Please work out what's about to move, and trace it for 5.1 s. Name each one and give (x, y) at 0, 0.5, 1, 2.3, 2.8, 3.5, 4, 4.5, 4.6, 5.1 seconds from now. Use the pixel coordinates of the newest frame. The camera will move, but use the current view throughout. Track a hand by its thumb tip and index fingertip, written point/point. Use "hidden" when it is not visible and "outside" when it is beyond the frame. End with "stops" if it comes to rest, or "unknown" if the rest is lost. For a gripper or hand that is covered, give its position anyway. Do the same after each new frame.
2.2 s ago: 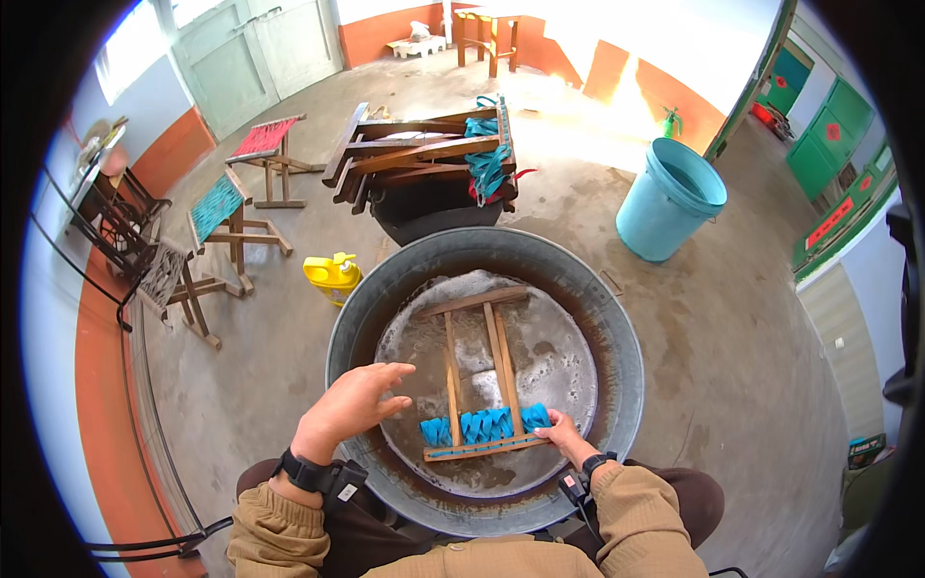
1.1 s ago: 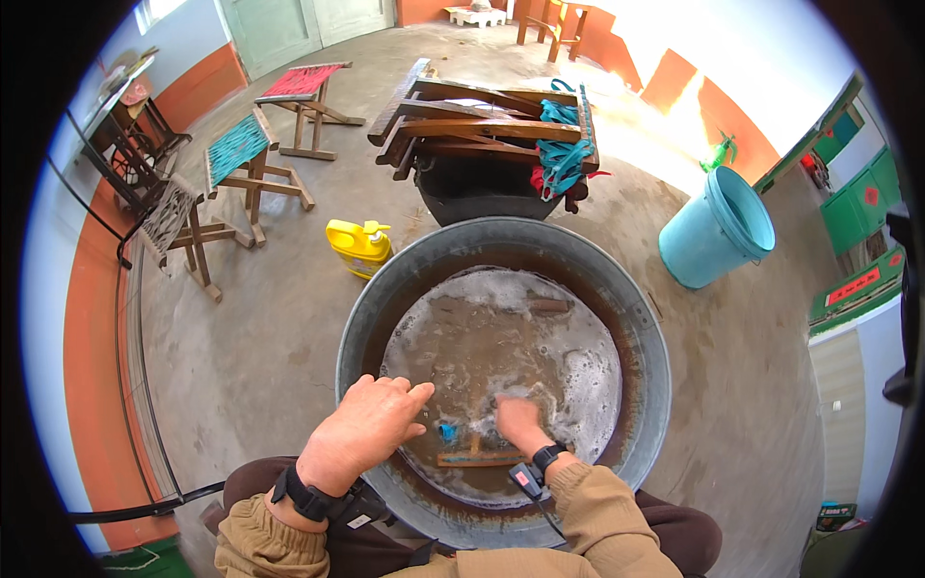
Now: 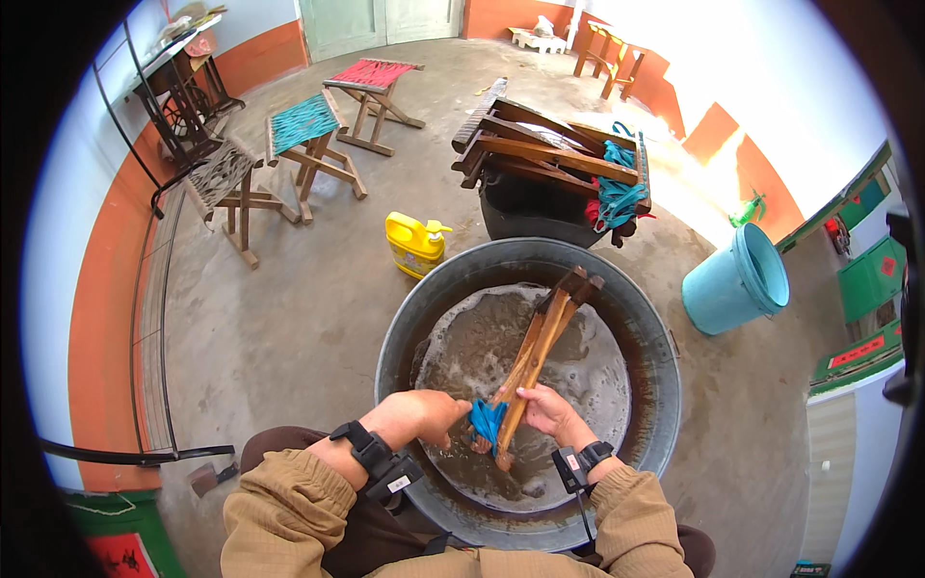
wooden folding stool with blue woven seat: (520, 383) (549, 418) (531, 430) (540, 393) (554, 402) (542, 365) (556, 348) (555, 368) stops
left hand: (443, 446)/(466, 408) (459, 451)/(480, 432) (456, 427)/(472, 412) (447, 411)/(451, 404) (461, 410)/(469, 398) (455, 419)/(459, 401) (466, 402)/(487, 373) (470, 431)/(492, 406) (460, 429)/(483, 406) (460, 434)/(483, 406)
right hand: (516, 389)/(505, 383) (560, 422)/(566, 407) (532, 432)/(544, 422) (569, 378)/(581, 362) (575, 365)/(579, 368) (553, 322)/(563, 287) (579, 422)/(565, 381) (602, 421)/(593, 398) (574, 454)/(571, 444) (513, 476)/(534, 447)

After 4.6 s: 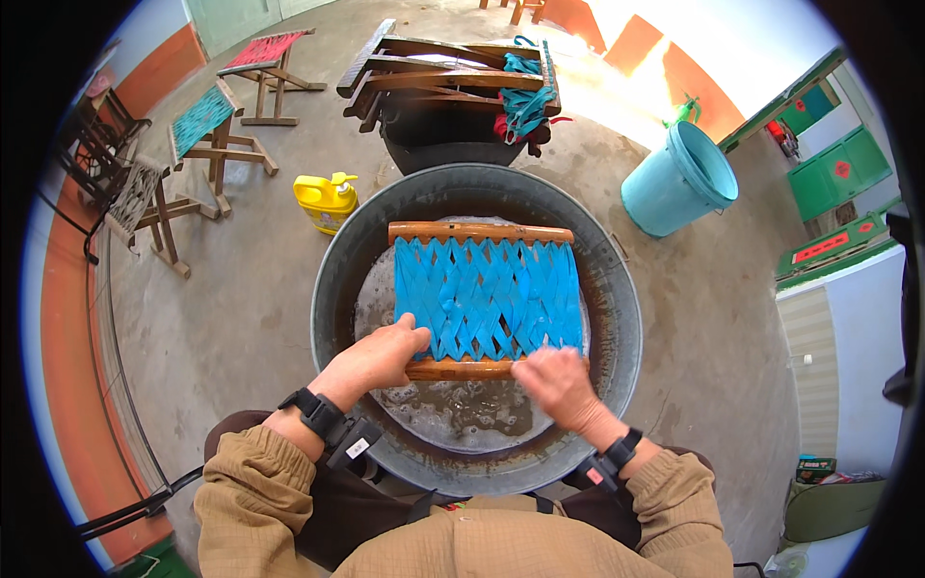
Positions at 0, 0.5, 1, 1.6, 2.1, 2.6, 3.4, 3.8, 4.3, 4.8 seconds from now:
wooden folding stool with blue woven seat: (486, 299) (486, 298) (486, 297) (503, 244) (500, 209) (505, 197) (513, 187) (510, 202) (506, 273) (503, 273)
left hand: (405, 378)/(422, 349) (405, 383)/(421, 349) (406, 386)/(421, 350) (419, 308)/(437, 276) (425, 258)/(442, 226) (427, 243)/(444, 213) (430, 234)/(445, 204) (426, 254)/(441, 224) (421, 346)/(434, 315) (433, 327)/(409, 282)
right hand: (531, 380)/(524, 370) (483, 414)/(498, 381) (490, 401)/(490, 398) (489, 371)/(497, 361) (402, 348)/(398, 334) (440, 374)/(435, 371) (551, 353)/(553, 348) (518, 399)/(512, 387) (497, 404)/(472, 395) (502, 341)/(473, 304)

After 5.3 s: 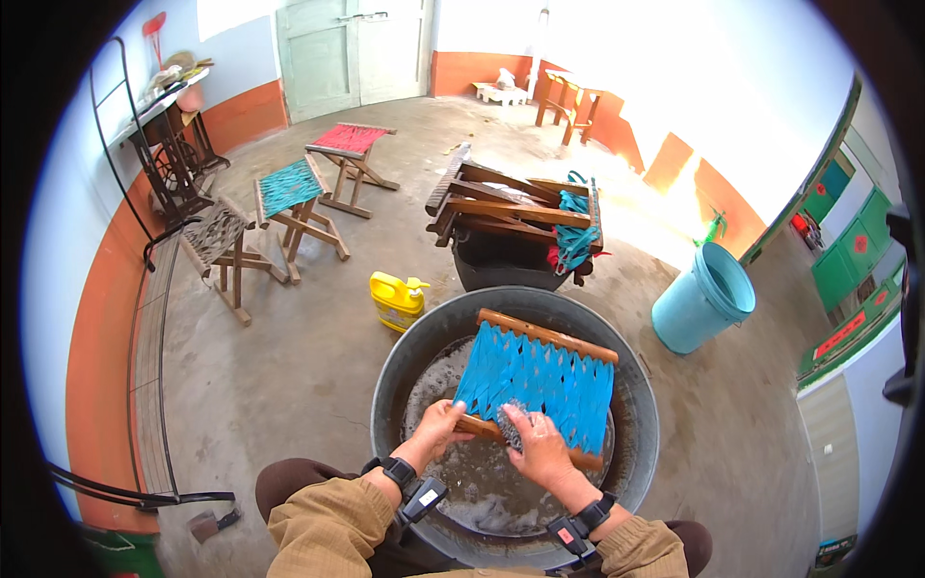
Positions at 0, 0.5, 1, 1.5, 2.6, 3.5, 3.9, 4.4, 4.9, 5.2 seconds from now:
steel wool scrubber: (510, 423) (526, 409) (557, 391) (508, 335) (445, 355) (533, 377) (564, 445) (548, 452) (539, 451) (559, 467)
yellow detergent pump bottle: (397, 299) (397, 299) (397, 299) (392, 300) (397, 330) (390, 320) stops
left hand: (463, 401)/(465, 406) (461, 372)/(462, 375) (430, 323)/(437, 317) (419, 304)/(424, 301) (412, 341)/(408, 339) (433, 325)/(435, 317) (474, 432)/(462, 423) (490, 413)/(482, 409) stops
right hand: (511, 453)/(509, 408) (521, 417)/(517, 396) (557, 403)/(552, 380) (500, 338)/(496, 318) (438, 356)/(431, 349) (537, 382)/(523, 359) (569, 453)/(566, 429) (556, 475)/(551, 461) (540, 474)/(544, 469) (553, 486)/(555, 477)

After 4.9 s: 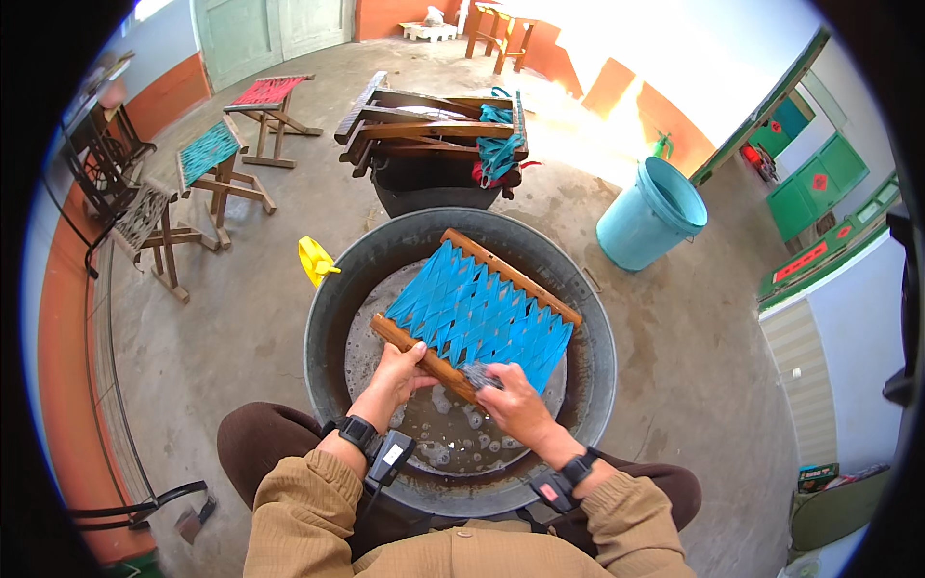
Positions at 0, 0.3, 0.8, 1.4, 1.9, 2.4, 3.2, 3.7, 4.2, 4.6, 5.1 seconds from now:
steel wool scrubber: (481, 377) (506, 393) (516, 407) (512, 429) (521, 430) (505, 422) (416, 359) (429, 368) (433, 367) (462, 389) (420, 363)
left hand: (425, 343)/(416, 337) (426, 343)/(417, 338) (428, 343)/(418, 336) (431, 344)/(419, 337) (431, 344)/(418, 338) (432, 344)/(417, 334) (411, 331)/(392, 316) (412, 329)/(394, 310) (413, 332)/(396, 315) (405, 335)/(392, 320) (386, 326)/(403, 321)
right hand: (487, 403)/(489, 397) (502, 415)/(502, 405) (517, 426)/(508, 416) (522, 440)/(514, 441) (526, 438)/(516, 444) (519, 428)/(505, 434) (439, 372)/(426, 378) (450, 378)/(436, 386) (450, 377)/(435, 384) (472, 389)/(459, 398) (431, 367)/(419, 371)

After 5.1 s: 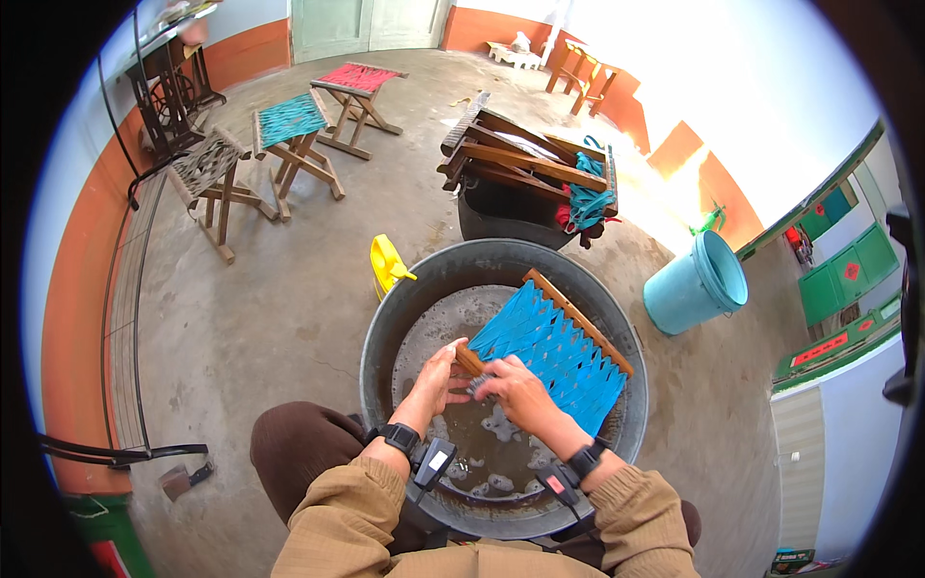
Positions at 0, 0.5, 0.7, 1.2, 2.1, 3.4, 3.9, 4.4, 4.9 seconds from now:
steel wool scrubber: (483, 386) (484, 378) (457, 351) (460, 357) (464, 360) (514, 411) (514, 405) (539, 436) (530, 444)
left hand: (451, 343)/(466, 341) (443, 338)/(468, 341) (439, 336)/(466, 342) (442, 336)/(467, 347) (455, 342)/(469, 339) (452, 341)/(463, 338) (494, 384)/(496, 349) (496, 410)/(496, 350) (486, 407)/(491, 353)
right hand: (492, 392)/(481, 394) (495, 384)/(483, 387) (472, 366)/(463, 365) (468, 362)/(459, 357) (472, 360)/(462, 343) (525, 429)/(510, 419) (527, 425)/(514, 411) (549, 446)/(543, 430) (539, 457)/(535, 453)

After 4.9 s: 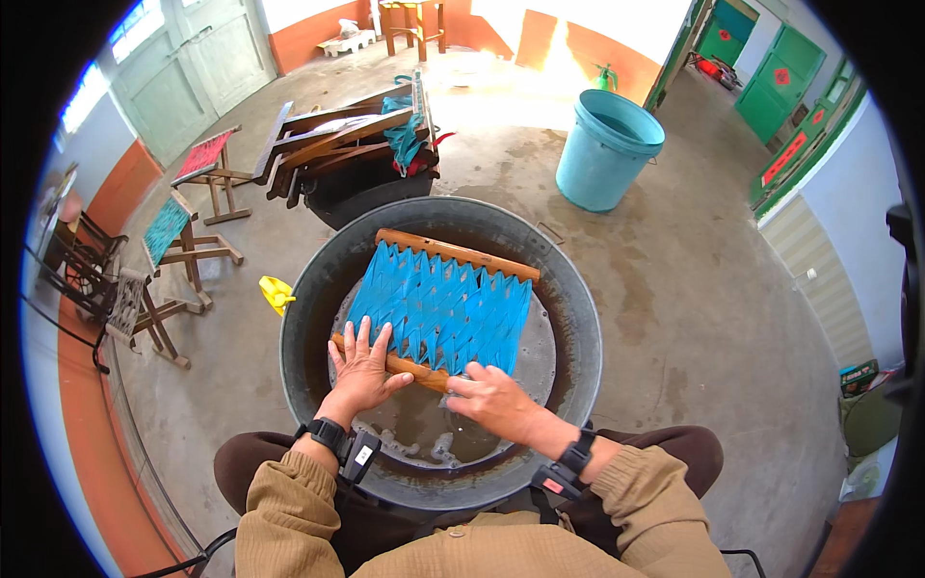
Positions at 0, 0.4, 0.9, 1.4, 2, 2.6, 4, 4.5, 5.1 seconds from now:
steel wool scrubber: (454, 399) (482, 395) (475, 401) (518, 360) (509, 373) (509, 331) (396, 367) (407, 376) (404, 373)
left hand: (408, 380)/(386, 327) (410, 378)/(391, 328) (412, 377)/(392, 327) (446, 405)/(470, 374) (450, 411)/(478, 385) (424, 365)/(429, 366) (378, 353)/(382, 352) (380, 354)/(387, 358) (379, 352)/(388, 358)
right hand: (470, 407)/(464, 405) (484, 418)/(485, 417) (484, 421)/(486, 421) (512, 370)/(505, 349) (506, 374)/(502, 362) (504, 333)/(503, 322) (410, 369)/(408, 354) (417, 375)/(415, 365) (412, 371)/(408, 361)

